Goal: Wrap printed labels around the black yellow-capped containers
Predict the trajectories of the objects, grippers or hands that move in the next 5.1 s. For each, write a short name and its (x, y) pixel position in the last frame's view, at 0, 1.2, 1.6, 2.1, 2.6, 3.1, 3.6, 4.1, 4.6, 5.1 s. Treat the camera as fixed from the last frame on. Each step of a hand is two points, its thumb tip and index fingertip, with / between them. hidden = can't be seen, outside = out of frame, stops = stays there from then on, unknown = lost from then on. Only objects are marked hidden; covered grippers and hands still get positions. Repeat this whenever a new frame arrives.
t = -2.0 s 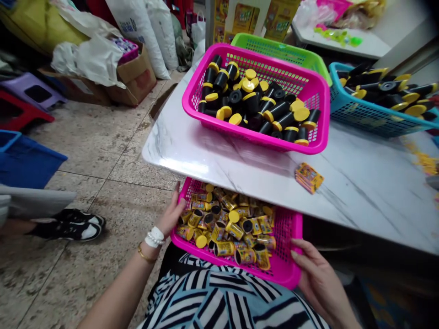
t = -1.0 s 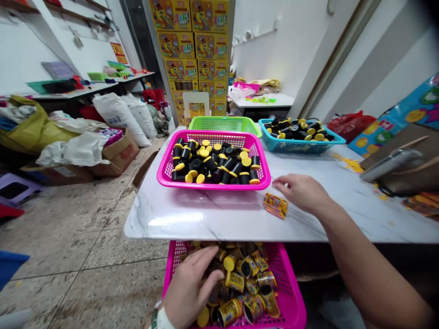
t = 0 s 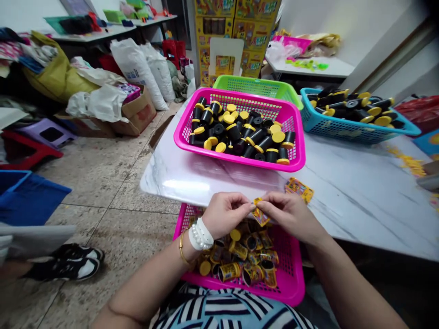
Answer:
yellow printed label sleeve: (260, 213) (226, 204) (228, 195) (233, 194) (232, 197) (238, 205) (240, 212) (240, 221) (237, 229) (245, 238)
black yellow-capped container: hidden hidden (273, 149) (253, 192) (247, 196) (252, 207) (243, 212) (242, 221) (239, 229) (248, 240)
left hand: (255, 206)/(252, 212) (227, 202)/(227, 209) (226, 193)/(226, 196) (229, 190)/(229, 194) (228, 191)/(230, 197) (229, 201)/(224, 190) (253, 223)/(251, 211) (250, 222)/(250, 213) (247, 233)/(248, 225) (247, 232)/(242, 237)
right hand: (259, 202)/(256, 206) (244, 196)/(240, 202) (268, 158)/(274, 151) (255, 197)/(256, 183) (245, 202)/(249, 191) (247, 215)/(252, 200) (252, 226)/(251, 200) (252, 225)/(248, 212) (246, 233)/(245, 225) (256, 240)/(256, 234)

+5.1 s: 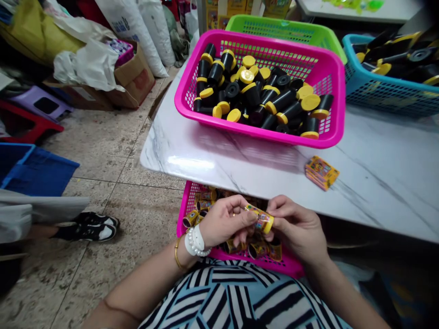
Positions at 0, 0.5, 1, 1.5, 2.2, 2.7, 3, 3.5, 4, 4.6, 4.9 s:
yellow printed label sleeve: (258, 218) (255, 223) (257, 219) (253, 227) hidden hidden hidden hidden hidden hidden hidden
black yellow-capped container: (261, 220) (257, 224) (257, 221) (253, 227) hidden hidden hidden hidden hidden hidden hidden
yellow printed label sleeve: hidden hidden hidden hidden (265, 177) (269, 173) (266, 180) (255, 187) (240, 179) (242, 172) (249, 171)
black yellow-capped container: hidden hidden hidden hidden hidden hidden hidden hidden hidden (322, 107) (280, 167)
yellow printed label sleeve: hidden hidden hidden hidden hidden (272, 164) (272, 170) (268, 177) stops
left hand: (264, 214)/(254, 217) (258, 204)/(256, 218) (263, 204)/(257, 214) (260, 204)/(255, 211) (264, 174)/(260, 189) (265, 164)/(262, 165) (261, 174)/(255, 183) (247, 191)/(253, 194) (244, 184)/(245, 186) (241, 169)/(242, 176) (247, 169)/(245, 176)
right hand: (271, 222)/(272, 216) (262, 229)/(260, 219) (276, 222)/(270, 215) (321, 171)/(318, 171) (268, 174)/(267, 183) (278, 169)/(278, 178) (276, 171)/(277, 162) (264, 182)/(266, 203) (252, 187)/(248, 193) (313, 114)/(319, 93) (281, 171)/(278, 157)

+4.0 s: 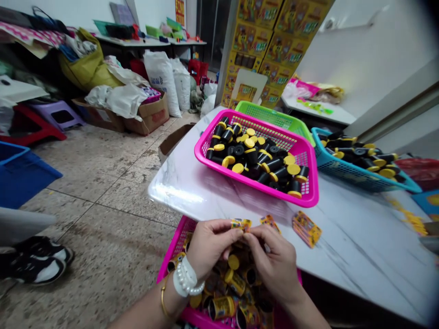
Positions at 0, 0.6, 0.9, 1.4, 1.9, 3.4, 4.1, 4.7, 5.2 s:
yellow printed label sleeve: (241, 225) (243, 218) (250, 219) (253, 221) (259, 234) (250, 263) (239, 272) (246, 280) (241, 274)
black yellow-capped container: hidden (304, 179) (275, 220) (272, 223) (268, 236) (253, 264) (242, 276) (247, 282) (240, 270)
left hand: (244, 230)/(244, 233) (243, 216)/(242, 222) (249, 217)/(246, 223) (252, 217)/(249, 221) (253, 232)/(243, 217) (253, 273)/(251, 261) (246, 265)/(242, 272) (252, 269)/(243, 281) (244, 261)/(240, 247)
right hand: (251, 234)/(247, 240) (298, 182)/(301, 169) (276, 224)/(274, 210) (273, 225)/(273, 214) (264, 244)/(271, 225) (257, 271)/(258, 265) (251, 292)/(246, 272) (254, 291)/(252, 281) (275, 231)/(276, 225)

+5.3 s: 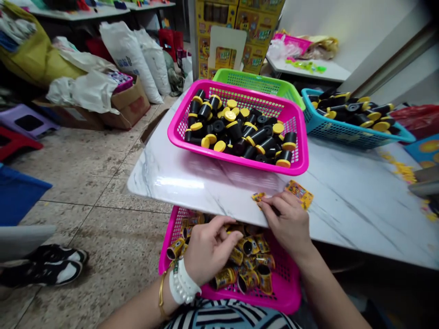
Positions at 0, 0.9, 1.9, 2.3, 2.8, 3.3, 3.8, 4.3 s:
yellow printed label sleeve: (260, 197) (253, 216) (231, 217) (228, 224) (228, 222) (230, 211) (235, 213) (236, 216)
black yellow-capped container: hidden hidden hidden hidden (288, 134) (270, 212) (265, 213) (259, 218)
left hand: (239, 233)/(237, 226) (243, 216)/(244, 219) (235, 215)/(233, 218) (228, 216)/(227, 220) (228, 215)/(227, 217) (235, 209)/(225, 214) (239, 210)/(230, 211) (237, 209)/(232, 213)
right hand: (261, 201)/(262, 203) (261, 212)/(259, 221) (240, 217)/(243, 232) (253, 151)/(246, 147) (279, 147)/(279, 133) (271, 216)/(267, 200) (269, 214)/(265, 201) (258, 223)/(263, 210)

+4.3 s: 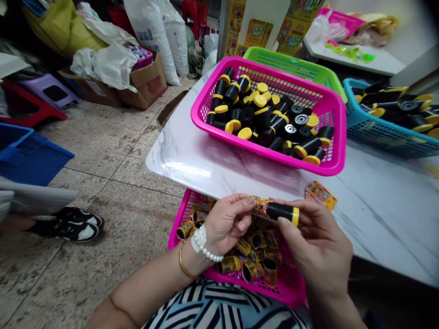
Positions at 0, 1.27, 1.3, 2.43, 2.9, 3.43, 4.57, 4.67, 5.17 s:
yellow printed label sleeve: (260, 207) (373, 79) (368, 90) (330, 113) (345, 113) (332, 119) (277, 223) (266, 222) hidden
black yellow-capped container: (281, 213) (392, 91) (389, 98) (336, 114) (351, 115) (334, 123) (280, 226) (269, 225) hidden
left hand: (258, 200)/(251, 204) outside/(359, 90) (426, 81)/(355, 95) (347, 115)/(338, 109) (367, 105)/(333, 118) (373, 95)/(323, 130) (367, 54)/(328, 106) (365, 91)/(325, 114) (345, 147)/(331, 155)
right hand: (278, 218)/(286, 205) (375, 113)/(412, 71) (374, 116)/(416, 72) (344, 119)/(337, 121) (362, 128)/(370, 114) (333, 137)/(352, 119) (295, 238)/(285, 231) (286, 255)/(271, 246) (326, 189)/(323, 192)

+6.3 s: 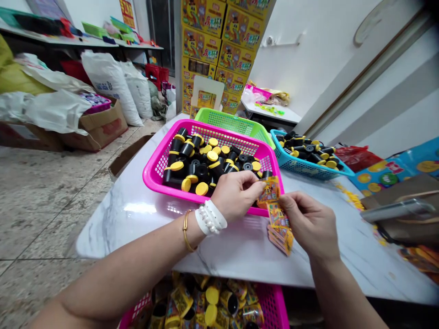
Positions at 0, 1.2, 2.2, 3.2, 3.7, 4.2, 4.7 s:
yellow printed label sleeve: (270, 189) (272, 176) (253, 164) (247, 164) (253, 166) (258, 171) (270, 167)
yellow printed label sleeve: (277, 214) (251, 198) stops
black yellow-capped container: hidden hidden hidden (269, 158) (276, 165) (277, 175) (280, 169)
left hand: (267, 185)/(260, 199) (272, 182)/(267, 180) (262, 160)/(249, 168) (250, 159)/(246, 162) (257, 164)/(247, 166) (258, 167)/(246, 170) (262, 165)/(251, 162)
right hand: (279, 197)/(276, 207) (272, 184)/(269, 185) (254, 169)/(255, 172) (279, 157)/(271, 154) (283, 164)/(277, 160) (280, 177)/(279, 167) (282, 179)/(290, 162)

